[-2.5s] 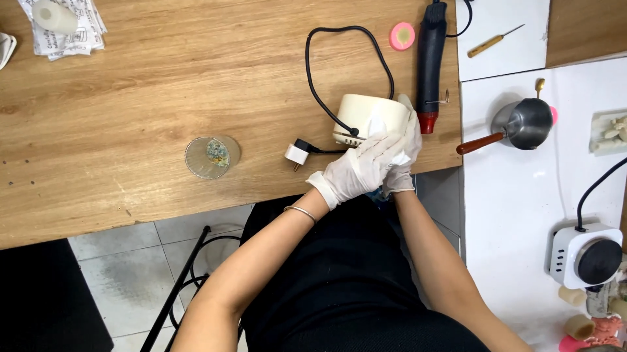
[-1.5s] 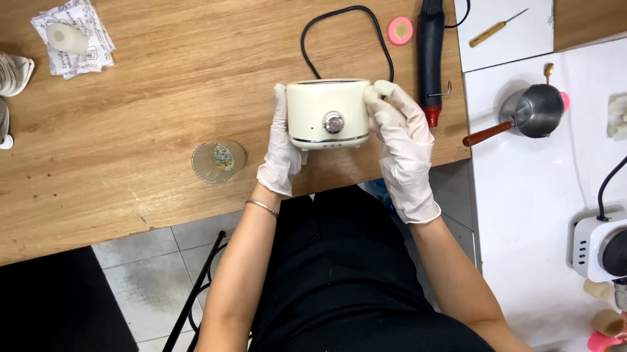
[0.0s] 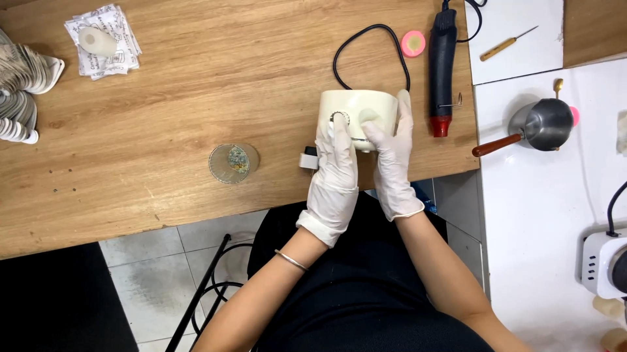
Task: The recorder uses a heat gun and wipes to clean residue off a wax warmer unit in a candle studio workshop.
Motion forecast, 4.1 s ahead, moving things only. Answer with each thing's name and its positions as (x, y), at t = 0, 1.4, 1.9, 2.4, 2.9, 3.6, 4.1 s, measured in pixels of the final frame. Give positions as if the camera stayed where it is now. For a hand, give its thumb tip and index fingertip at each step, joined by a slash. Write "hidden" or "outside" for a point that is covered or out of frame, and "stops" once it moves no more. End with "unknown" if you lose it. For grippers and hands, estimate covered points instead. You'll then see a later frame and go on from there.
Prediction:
cream electric wax warmer: (358, 118) (360, 133) (364, 132) (363, 130) (370, 137) (406, 118) (354, 113)
white wipe: hidden (352, 115) (355, 143) (352, 126) (342, 146) (358, 170) (324, 159)
left hand: (348, 156)/(338, 120) (360, 108)/(354, 104) (336, 132)/(332, 113) (343, 119)/(341, 116) (320, 114)/(353, 136) (373, 145)/(360, 106) (339, 148)/(314, 142)
right hand: (365, 124)/(399, 93) (371, 131)/(400, 114) (375, 130)/(377, 119) (376, 132)/(399, 112) (391, 145)/(407, 113) (397, 168)/(458, 86) (358, 155)/(375, 62)

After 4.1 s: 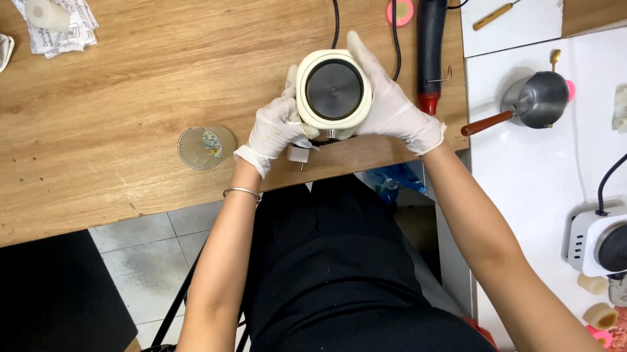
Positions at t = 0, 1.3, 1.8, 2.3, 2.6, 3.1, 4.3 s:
black heat gun with red nozzle: (430, 49) (447, 94) (356, 165) (351, 173) (349, 169) (343, 164) (319, 175)
white wipe: (304, 142) (276, 201) (266, 208) (259, 214) (258, 212) (259, 207) (279, 204)
left hand: (320, 131)/(293, 124) (266, 175)/(268, 179) (259, 182)/(261, 186) (253, 186)/(255, 189) (253, 185)/(254, 187) (257, 178)/(257, 183) (279, 177)/(274, 181)
right hand: (340, 137)/(356, 33) (555, 64)/(477, 51) (399, 145)/(411, 133) (404, 169)/(427, 141) (399, 166)/(419, 144) (396, 164)/(406, 150) (310, 185)/(325, 160)

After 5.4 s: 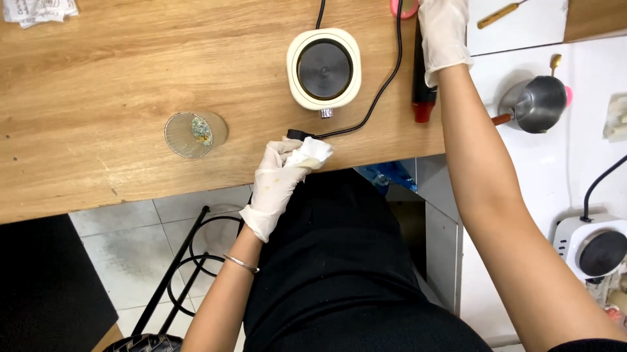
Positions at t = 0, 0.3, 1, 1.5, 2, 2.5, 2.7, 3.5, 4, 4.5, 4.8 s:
black heat gun with red nozzle: (405, 74) (420, 57) stops
white wipe: (311, 154) (313, 148) (366, 104) (333, 116) (334, 127) (330, 121) (330, 120) (335, 120) (339, 117) (329, 121) (339, 120)
left hand: (315, 162)/(300, 146) (316, 160)/(302, 144) (317, 119)/(293, 19) (319, 115)/(300, 15) (312, 109)/(298, 21) (315, 115)/(293, 12) (314, 117)/(293, 14) (314, 114)/(292, 13) (314, 112)/(296, 19) (313, 113)/(294, 17) (315, 115)/(294, 14)

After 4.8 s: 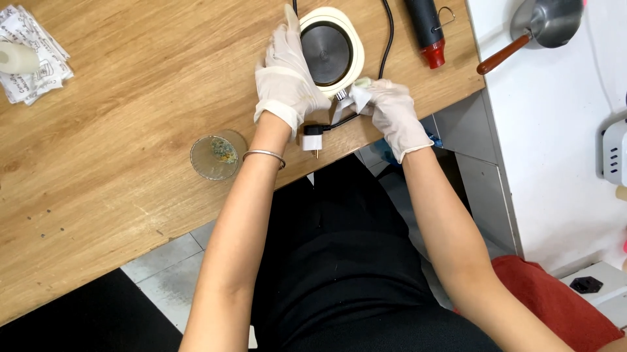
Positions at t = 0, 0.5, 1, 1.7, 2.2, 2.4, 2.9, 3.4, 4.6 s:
white wipe: (353, 99) (348, 100) (352, 109) (329, 110) (341, 106) (363, 59) (361, 31) (329, 12) (288, 39)
left hand: (331, 101)/(283, 5) (330, 103)/(287, 11) (329, 98)/(280, 1) (338, 100)/outside (356, 85)/outside (358, 86)/(309, 10) (361, 75)/(324, 16) (357, 78)/(314, 15) (343, 74)/(288, 14)
right hand: (358, 87)/(361, 87) (348, 86)/(355, 87) (353, 98)/(357, 92) (330, 101)/(349, 88) (352, 82)/(357, 86) (349, 52)/(355, 32) (349, 22)/(352, 32) (328, 4)/outside (278, 29)/outside

